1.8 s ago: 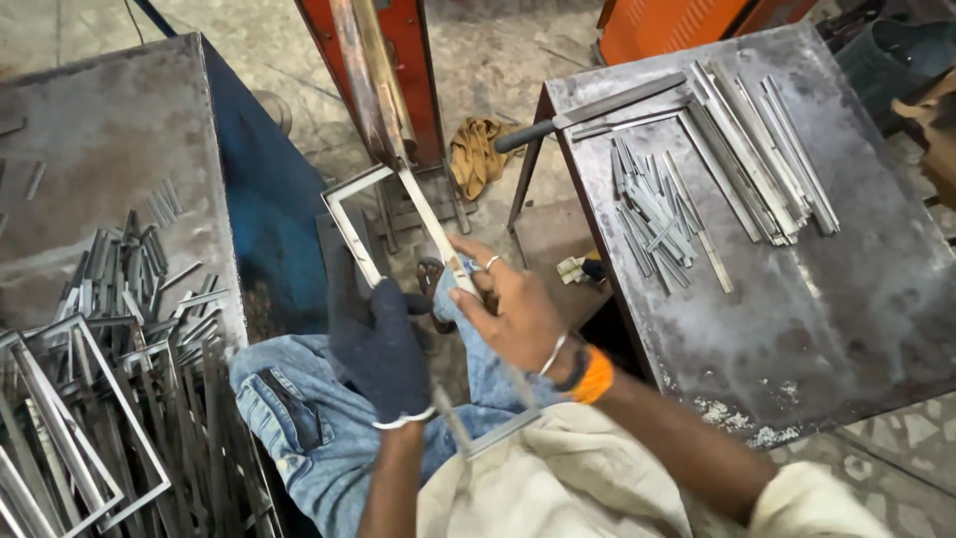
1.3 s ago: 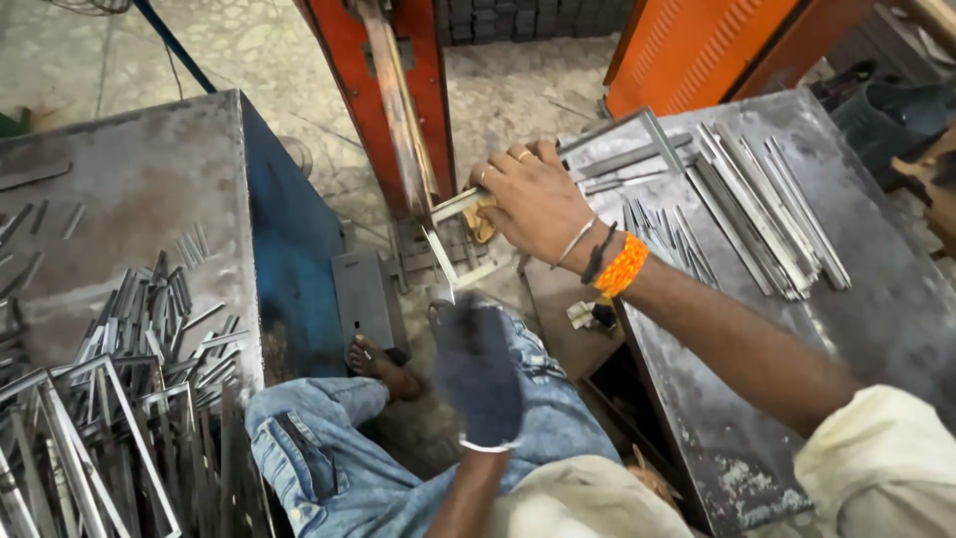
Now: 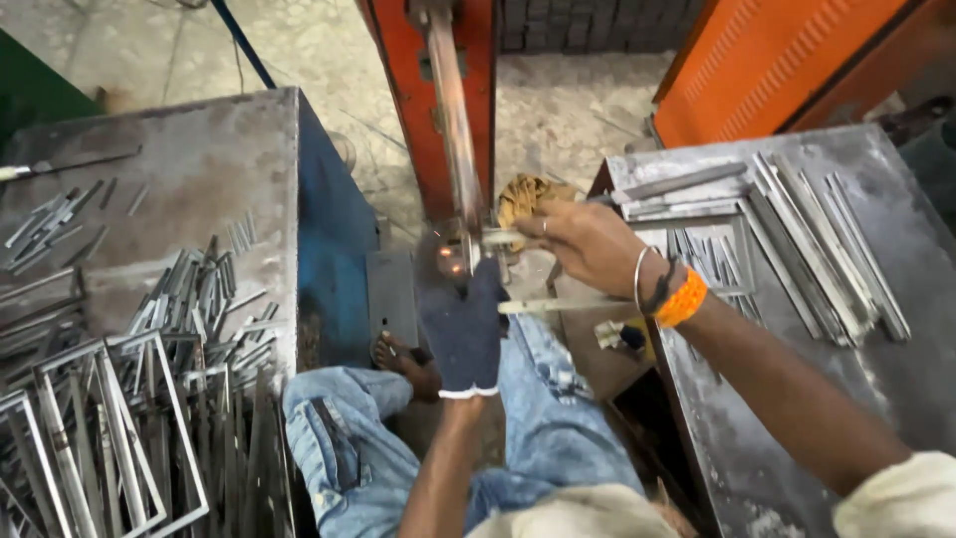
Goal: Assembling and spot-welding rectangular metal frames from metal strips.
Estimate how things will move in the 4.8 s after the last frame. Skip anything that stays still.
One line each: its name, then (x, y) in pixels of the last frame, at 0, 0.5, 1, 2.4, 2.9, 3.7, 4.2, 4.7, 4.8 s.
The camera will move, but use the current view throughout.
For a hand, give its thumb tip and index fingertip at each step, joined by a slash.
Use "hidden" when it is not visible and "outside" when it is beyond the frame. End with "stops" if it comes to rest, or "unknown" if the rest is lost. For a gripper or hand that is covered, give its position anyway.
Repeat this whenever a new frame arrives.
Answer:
rectangular metal frame: (612, 269) (491, 362) (371, 361) (347, 312) (308, 328) (143, 421) stops
long metal strip: (757, 312) (757, 312) (757, 312) (757, 312) (757, 312) (757, 312) (742, 283) (728, 299) (717, 305)
left hand: (483, 260)/(450, 236) (500, 308)/(503, 293) (419, 288)/(441, 285) (317, 238)/(356, 289) (288, 314)/(259, 333) (509, 318)/(499, 304) (653, 344)/(644, 326) (670, 321)/(661, 304) (664, 305)/(664, 309)
right hand: (543, 245)/(516, 222) (440, 327)/(417, 303) (505, 323)/(515, 277) (477, 269)/(490, 224) (461, 331)/(468, 320) (584, 315)/(587, 309) (742, 298)/(747, 300) (719, 334)/(723, 337) (704, 334)/(707, 339)

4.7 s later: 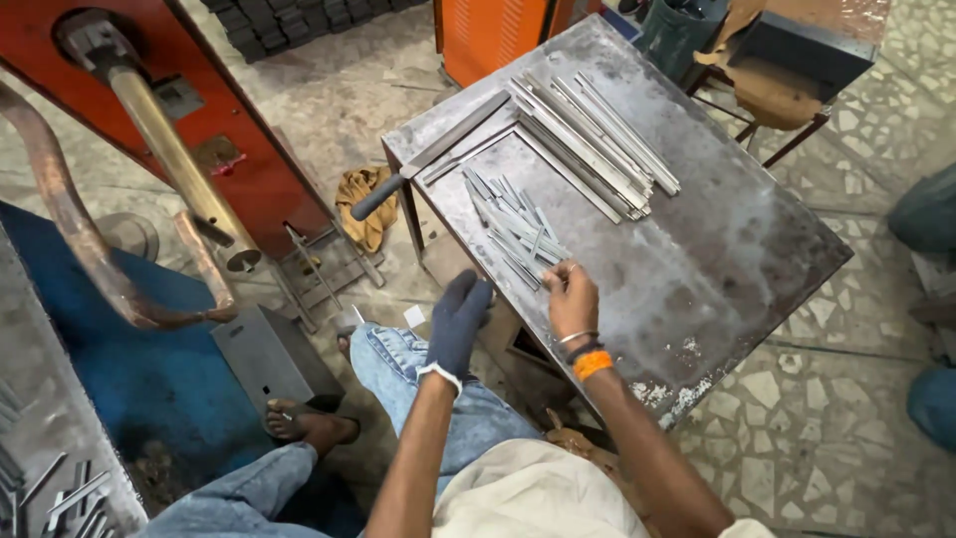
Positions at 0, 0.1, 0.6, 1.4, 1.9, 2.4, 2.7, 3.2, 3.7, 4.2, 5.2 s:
long metal strip: (523, 247) (506, 261) (419, 274) (181, 463) outside outside outside outside (146, 406) (407, 336) (355, 285)
short metal strip: hidden hidden (470, 302) (401, 295) (257, 370) (227, 344) (224, 332) (229, 335) (331, 300) hidden hidden
left hand: (487, 287)/(481, 272) (479, 274)/(488, 274) (437, 278)/(451, 267) (276, 372)/(270, 350) (188, 394)/(183, 385) (153, 360)/(151, 352) (147, 347)/(148, 341) (152, 345)/(151, 340) (200, 393)/(198, 380) (401, 340)/(393, 335) (392, 323)/(375, 298)
right hand: (548, 274)/(552, 275) (529, 282)/(535, 285) (458, 305)/(462, 302) (394, 326)/(381, 295) (273, 393)/(236, 333) (239, 368)/(208, 308) (234, 356)/(207, 300) (237, 355)/(214, 300) (346, 323)/(335, 257) (479, 313)/(465, 297) (395, 303)/(410, 293)

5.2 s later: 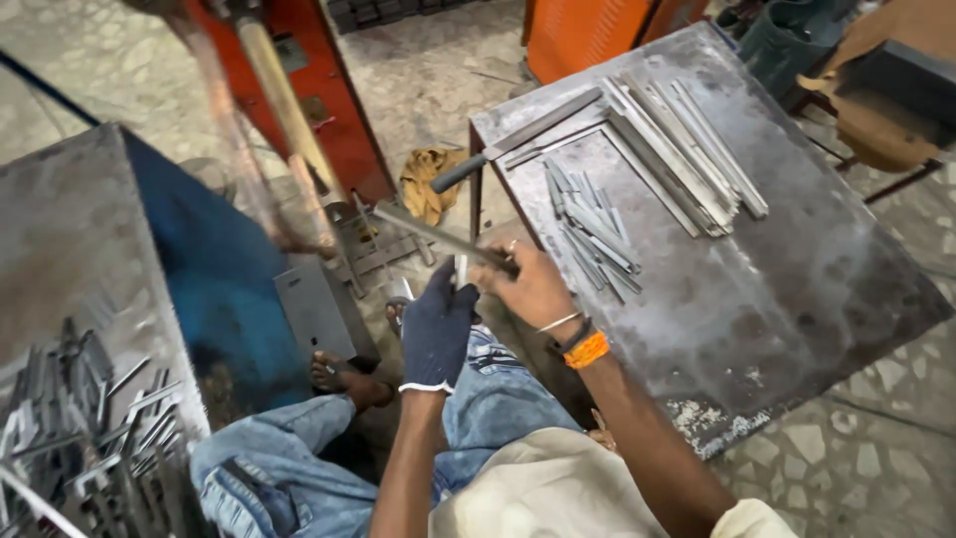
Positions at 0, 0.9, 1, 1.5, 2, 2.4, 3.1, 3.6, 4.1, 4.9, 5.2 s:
long metal strip: (456, 244) (434, 213) (432, 211) (439, 208) (443, 208) (446, 213) (491, 274) (542, 250) (458, 306) (489, 320) (490, 323)
short metal strip: hidden (560, 200) (559, 198) (571, 201) (572, 203) (566, 208) (598, 285) (579, 146) (563, 256) (611, 304) (610, 311)
short metal strip: (462, 273) (317, 274) (317, 273) (316, 264) (317, 264) (324, 269) (381, 329) (443, 333) (418, 310) (380, 275) (383, 276)
left hand: (471, 291)/(457, 265) (325, 282)/(303, 251) (325, 280)/(304, 253) (320, 272)/(305, 249) (319, 273)/(300, 248) (327, 274)/(307, 244) (350, 333)/(361, 313) (506, 320)/(534, 331) (416, 296)/(436, 286) (457, 299)/(476, 297) (456, 302)/(475, 300)
right hand: (476, 272)/(489, 266) (419, 214)/(431, 205) (403, 224)/(411, 203) (407, 228)/(414, 207) (412, 229)/(419, 207) (414, 227)/(421, 208) (474, 283)/(483, 266) (535, 236)/(510, 254) (509, 320)/(504, 314) (619, 219)/(624, 213) (612, 217)/(637, 187)

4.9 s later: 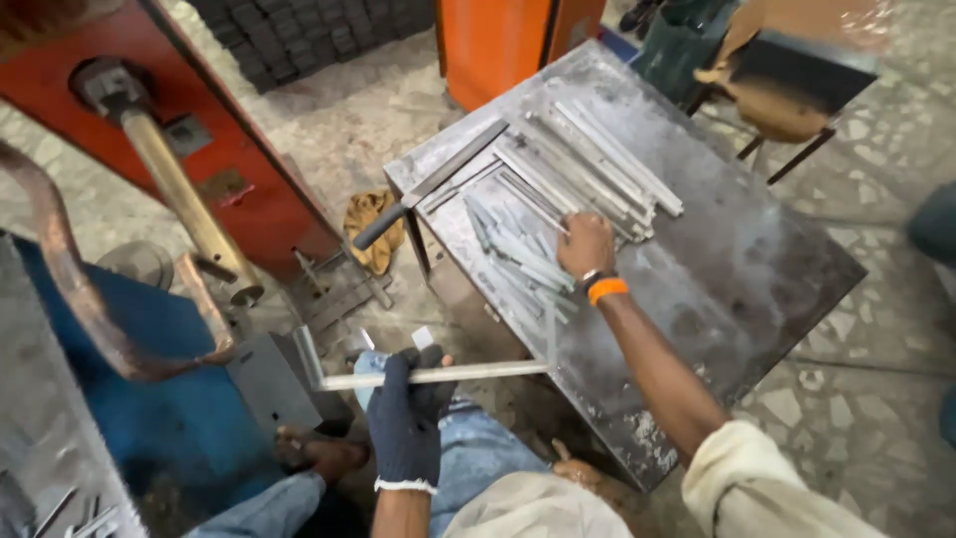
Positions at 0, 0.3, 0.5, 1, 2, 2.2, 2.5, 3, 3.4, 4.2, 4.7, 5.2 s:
long metal strip: (433, 375) (435, 378) (434, 379) (425, 387) (427, 385) (427, 387) (429, 390) (419, 403) (304, 486) (234, 533) (235, 531) (236, 512)
short metal strip: (551, 332) (552, 340) (551, 343) (542, 347) (543, 346) (542, 349) (546, 367) (540, 401) (438, 526) outside outside outside
short metal strip: (308, 356) (312, 356) (311, 356) (298, 367) (300, 365) (300, 367) (309, 356) (308, 344) (204, 373) (149, 382) (153, 378) (153, 374)
long metal strip: hidden hidden hidden hidden hidden (534, 204) (526, 189) (530, 187) (474, 243) (317, 442) (313, 448) (315, 434)
left hand: (395, 362)/(416, 353) (395, 364)/(417, 356) (394, 367)/(415, 357) (384, 374)/(405, 366) (386, 374)/(406, 364) (385, 376)/(405, 366) (387, 372)/(405, 365) (377, 375)/(399, 363) (252, 441)/(209, 417) (184, 472)/(125, 436) (187, 465)/(140, 426) (191, 457)/(137, 421)
right hand: (554, 233)/(558, 227) (548, 231)/(565, 198) (545, 235)/(553, 209) (543, 231)/(553, 228) (559, 221)/(565, 220) (556, 210)/(569, 204) (548, 216)/(551, 211) (553, 212)/(558, 211) (467, 226)/(467, 203) (278, 435)/(262, 380) (276, 433)/(255, 377) (277, 425)/(258, 368)

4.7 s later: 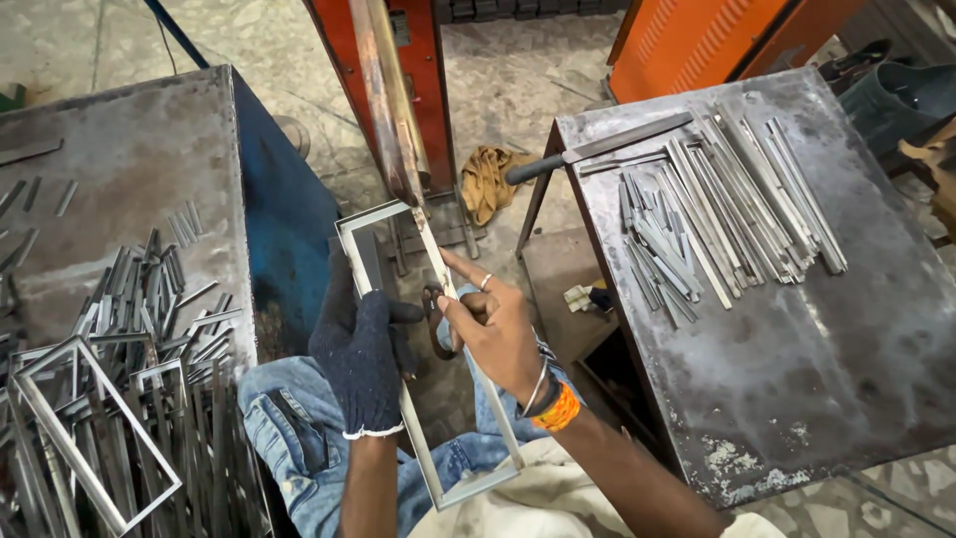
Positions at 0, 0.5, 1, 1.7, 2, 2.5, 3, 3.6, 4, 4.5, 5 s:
long metal strip: (388, 368) (393, 354) (405, 351) (558, 224) (567, 223) (568, 233) (565, 251) (394, 376) (359, 396) (307, 352) (301, 318)
short metal strip: (480, 484) (487, 473) (514, 459) (662, 130) (671, 142) (679, 153) (677, 177) (523, 288) (479, 305) (448, 260) (429, 243)
short metal strip: (373, 215) (375, 212) (371, 212) (431, 236) (434, 236) (433, 236) (430, 246) (241, 393) (200, 419) (132, 368) (148, 320)
long metal strip: (465, 332) (468, 322) (474, 312) (533, 153) (544, 163) (551, 166) (543, 184) (372, 302) (332, 328) (279, 277) (275, 248)
left hand: (376, 297)/(346, 250) (381, 291)/(346, 244) (391, 292)/(346, 246) (451, 250)/(404, 234) (441, 229)/(417, 203) (437, 226)/(419, 208) (448, 247)/(370, 223) (431, 281)/(441, 267) (302, 296)/(358, 332) (292, 231)/(335, 274) (280, 201)/(322, 246)
right hand: (442, 305)/(440, 251) (444, 299)/(444, 245) (451, 289)/(445, 237) (480, 202)/(469, 181) (478, 203)/(460, 189) (484, 204)/(464, 190) (478, 219)/(462, 203) (484, 270)/(487, 225) (466, 300)/(470, 262) (442, 260)/(441, 229) (423, 238)/(424, 209)

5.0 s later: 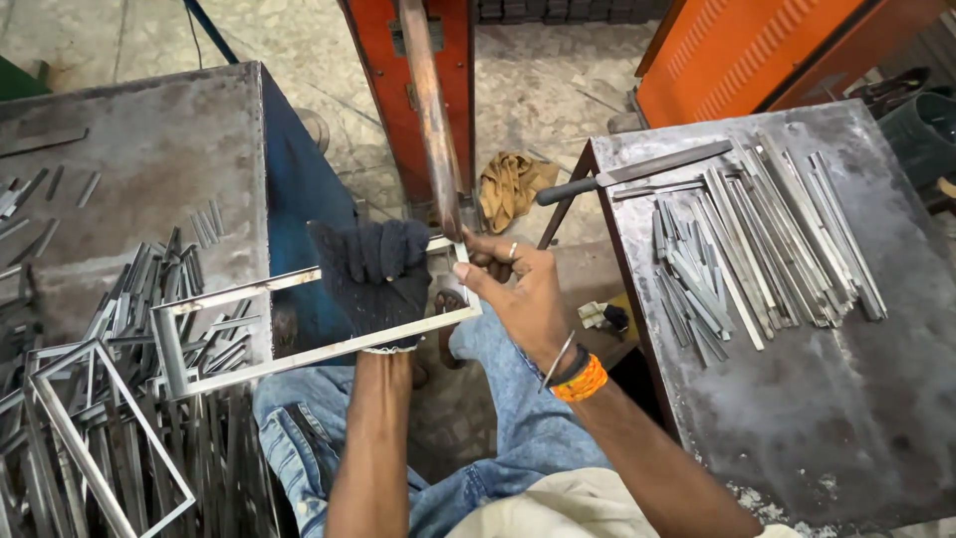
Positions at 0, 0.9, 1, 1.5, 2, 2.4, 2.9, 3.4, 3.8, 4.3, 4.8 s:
long metal strip: (329, 351) (309, 390) (274, 349) hidden hidden hidden hidden hidden hidden hidden hidden
short metal strip: (468, 276) (310, 269) (277, 236) hidden hidden hidden hidden hidden hidden hidden hidden
long metal strip: (306, 275) (244, 314) (209, 318) hidden hidden hidden hidden hidden hidden hidden hidden
long metal strip: hidden hidden hidden hidden hidden hidden hidden (775, 246) (602, 325) (550, 363) (521, 380)
long metal strip: hidden hidden hidden hidden hidden (728, 239) (738, 258) (748, 292) stops
short metal strip: hidden hidden hidden hidden hidden hidden hidden hidden hidden (684, 298) (682, 326)
left hand: (314, 225)/(355, 275) (269, 320)/(258, 344) (218, 356)/(185, 387) (172, 425)/(149, 426) (577, 331)/(569, 320) (612, 340)/(602, 329) (611, 354)/(602, 348) (629, 359)/(620, 352) (626, 306)/(626, 299) (586, 327)/(582, 323) (567, 335)/(558, 327)
right hand: (461, 270)/(463, 238) (409, 342)/(413, 335) (405, 358)/(411, 351) (434, 366)/(435, 358) (697, 296)/(700, 296) (726, 284)/(737, 287) (749, 292)/(756, 291) (778, 288)/(784, 288) (633, 374)/(629, 366) (681, 317)/(693, 317) (695, 323)/(705, 325)

